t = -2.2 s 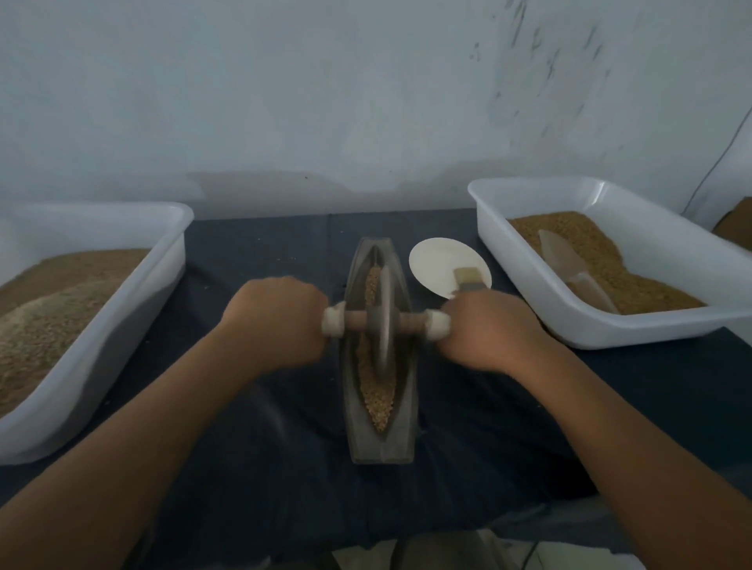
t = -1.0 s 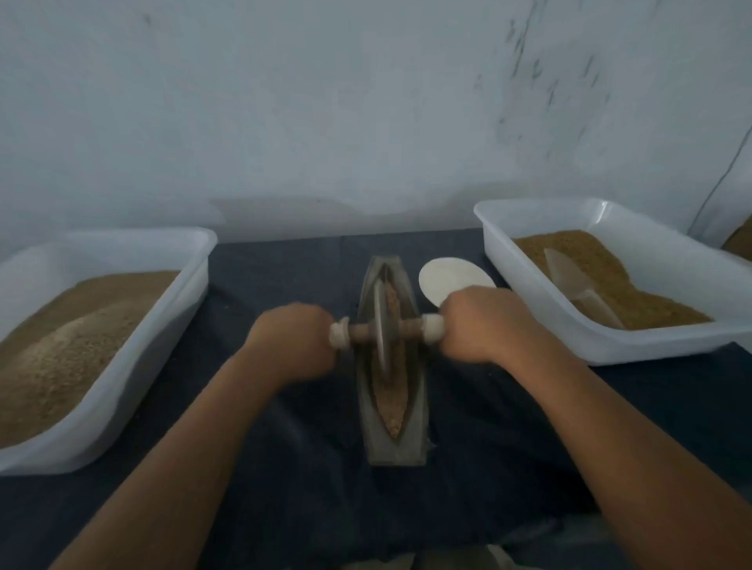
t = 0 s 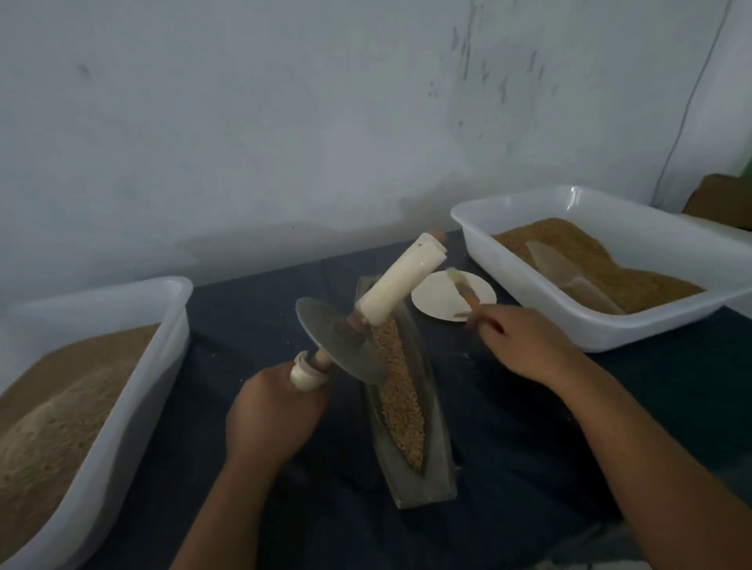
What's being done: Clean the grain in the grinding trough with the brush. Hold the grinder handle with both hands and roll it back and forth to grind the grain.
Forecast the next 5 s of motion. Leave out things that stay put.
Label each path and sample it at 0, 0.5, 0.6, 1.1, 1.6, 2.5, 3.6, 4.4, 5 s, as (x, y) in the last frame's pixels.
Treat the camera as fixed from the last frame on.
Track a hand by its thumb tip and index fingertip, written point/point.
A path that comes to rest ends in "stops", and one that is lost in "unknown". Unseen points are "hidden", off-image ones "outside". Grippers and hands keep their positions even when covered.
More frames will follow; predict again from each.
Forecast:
metal grinding wheel with white-wrapped wooden handles: (347, 336) (324, 324) (318, 323) (322, 324) (327, 324) (341, 325) (351, 326) (391, 362) (385, 320)
orange-handled brush: (474, 301) (417, 276) (404, 293) (405, 309) (429, 298) (409, 364) (485, 320) (491, 356) (491, 356)
left hand: (317, 381)/(320, 379) (310, 382)/(307, 387) (305, 384)/(303, 386) (310, 385)/(305, 387) (310, 383)/(305, 384) (321, 386)/(313, 389) (317, 378)/(313, 395) (332, 382)/(318, 400) (340, 326)/(324, 342)
right hand: (481, 319)/(457, 317) (413, 262)/(413, 277) (397, 277)/(403, 295) (397, 292)/(409, 314) (424, 263)/(436, 295) (389, 309)/(416, 344) (502, 277)/(487, 306) (453, 378)/(424, 312) (428, 311)/(440, 317)

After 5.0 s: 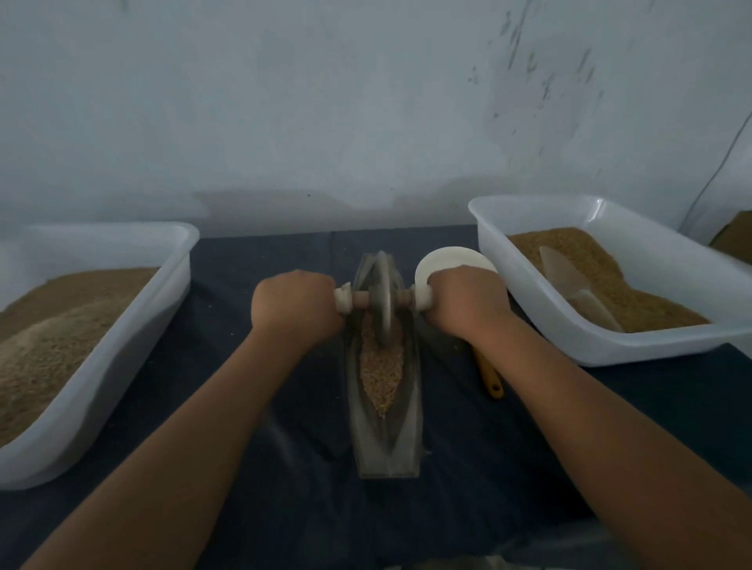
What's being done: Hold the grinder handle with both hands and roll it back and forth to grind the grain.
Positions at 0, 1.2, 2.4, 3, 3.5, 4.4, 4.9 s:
left hand: (338, 297)/(319, 310) (334, 296)/(316, 304) (332, 301)/(313, 311) (333, 296)/(316, 305) (332, 303)/(310, 312) (326, 325)/(308, 327) (331, 304)/(311, 307)
right hand: (427, 297)/(438, 305) (429, 300)/(440, 302) (433, 300)/(444, 302) (435, 296)/(445, 301) (431, 314)/(448, 317) (440, 318)/(450, 322) (431, 294)/(441, 295)

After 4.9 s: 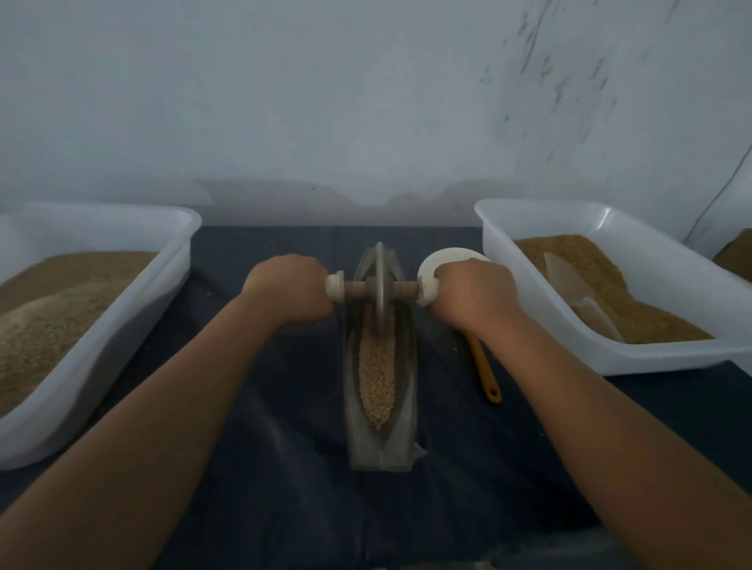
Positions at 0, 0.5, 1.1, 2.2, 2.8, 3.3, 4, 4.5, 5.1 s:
metal grinding wheel with white-wrapped wooden handles: (380, 289) (383, 297) (380, 305) (384, 335) (384, 341) (381, 346) (376, 356) (381, 323) (380, 315)
left hand: (331, 299)/(311, 301) (333, 295)/(308, 304) (330, 306)/(304, 313) (311, 348)/(296, 346) (314, 347)/(298, 342) (304, 361)/(292, 357) (301, 367)/(284, 366) (319, 329)/(298, 332) (317, 326)/(299, 325)
right hand: (432, 295)/(443, 296) (430, 309)/(447, 312) (426, 310)/(445, 316) (440, 361)/(452, 359) (438, 367)/(458, 368) (441, 369)/(460, 368) (443, 376)/(462, 372) (431, 337)/(446, 338) (429, 322)/(449, 329)

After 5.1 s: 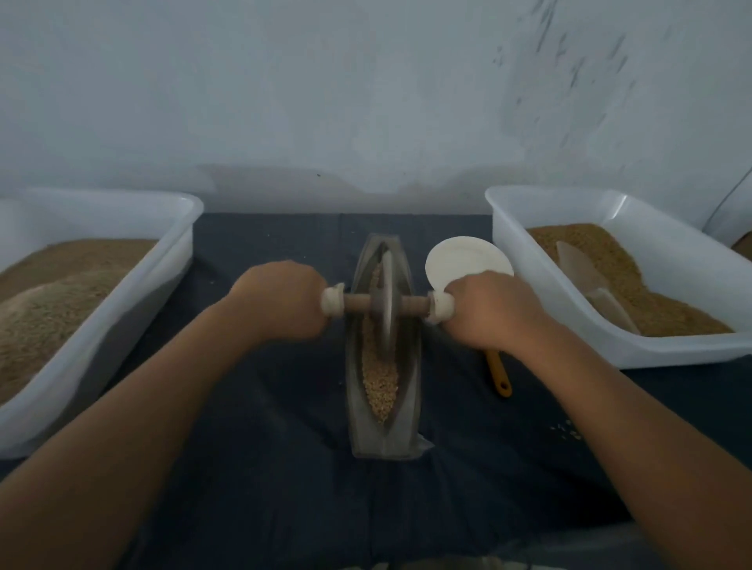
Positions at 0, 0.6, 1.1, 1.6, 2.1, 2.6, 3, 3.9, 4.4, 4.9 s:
metal grinding wheel with white-wrapped wooden handles: (387, 304) (378, 297) (386, 271) (383, 295) (388, 334) (388, 327) (380, 268) (391, 318) (381, 276) (385, 277)
left hand: (322, 316)/(304, 315) (321, 314)/(302, 316) (333, 277)/(311, 280) (326, 300)/(302, 306) (315, 340)/(291, 341) (314, 340)/(293, 339) (333, 278)/(312, 282) (320, 321)/(300, 323) (335, 279)/(313, 289) (333, 278)/(309, 283)
right hand: (437, 313)/(458, 319) (439, 304)/(452, 307) (436, 284)/(447, 290) (433, 305)/(449, 306) (443, 351)/(467, 353) (440, 342)/(464, 346) (442, 278)/(448, 280) (442, 337)/(462, 338) (431, 284)/(447, 288) (425, 289)/(446, 297)

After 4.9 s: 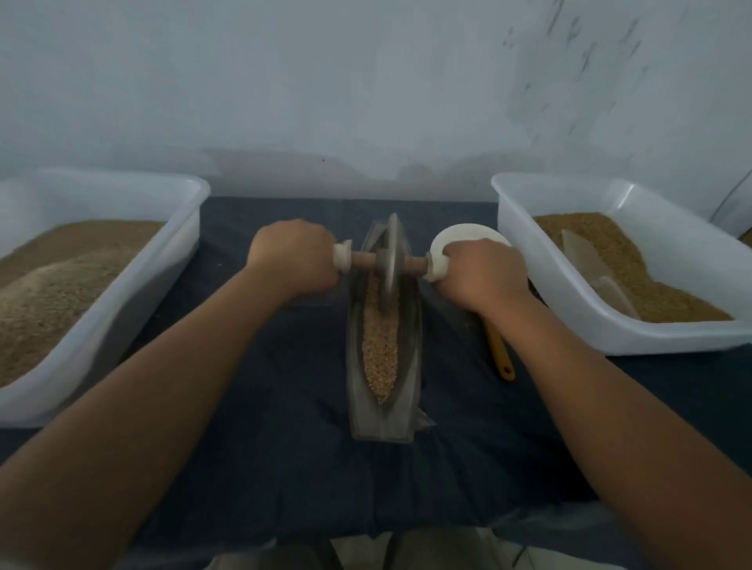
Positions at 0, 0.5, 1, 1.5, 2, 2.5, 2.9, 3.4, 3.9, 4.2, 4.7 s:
metal grinding wheel with white-wrapped wooden handles: (390, 262) (391, 302) (380, 329) (379, 288) (380, 262) (383, 272) (385, 328) (391, 280) (397, 260) (398, 323) (386, 286)
left hand: (339, 263)/(315, 266) (327, 297)/(300, 303) (311, 334)/(282, 338) (328, 289)/(303, 293) (331, 265)/(309, 271) (327, 274)/(306, 280) (309, 333)/(283, 334) (329, 282)/(310, 287) (336, 262)/(319, 260) (321, 317)/(303, 312) (328, 291)/(306, 296)
right hand: (430, 275)/(450, 283) (436, 317)/(458, 319) (443, 346)/(471, 344) (436, 300)/(453, 305) (431, 268)/(445, 274) (428, 276)/(445, 282) (450, 345)/(472, 347) (435, 290)/(453, 295) (436, 273)/(450, 277) (452, 346)/(476, 353) (438, 296)/(459, 299)

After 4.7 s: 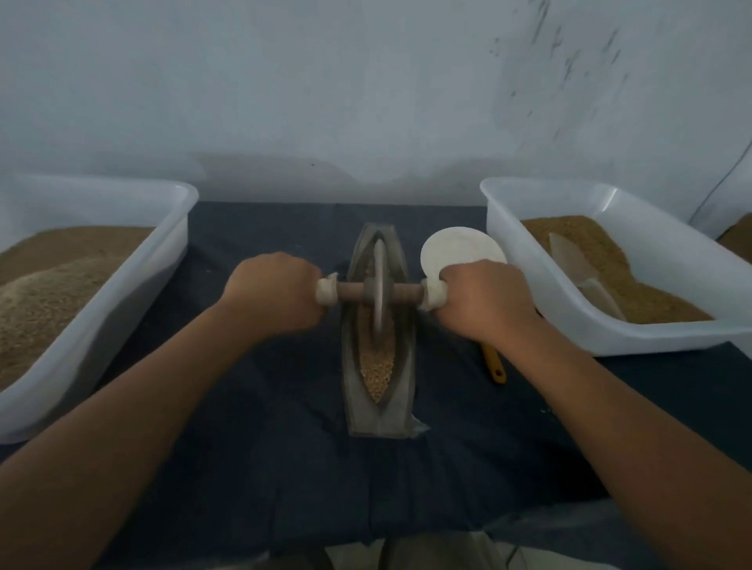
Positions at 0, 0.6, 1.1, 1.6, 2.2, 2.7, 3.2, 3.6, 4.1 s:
metal grinding wheel with white-wrapped wooden handles: (378, 291) (387, 291) (382, 264) (376, 270) (384, 285) (389, 323) (385, 324) (381, 267) (378, 295)
left hand: (320, 297)/(298, 302) (322, 291)/(300, 296) (334, 265)/(309, 272) (328, 273)/(302, 288) (324, 286)/(300, 293) (310, 323)/(286, 320) (312, 325)/(287, 330) (329, 268)/(307, 277) (321, 288)/(297, 303)
right hand: (429, 300)/(450, 303) (431, 304)/(452, 309) (429, 273)/(443, 281) (434, 278)/(444, 279) (429, 295)/(448, 294) (439, 341)/(470, 345) (440, 336)/(467, 339) (438, 278)/(449, 284) (432, 306)/(452, 307)

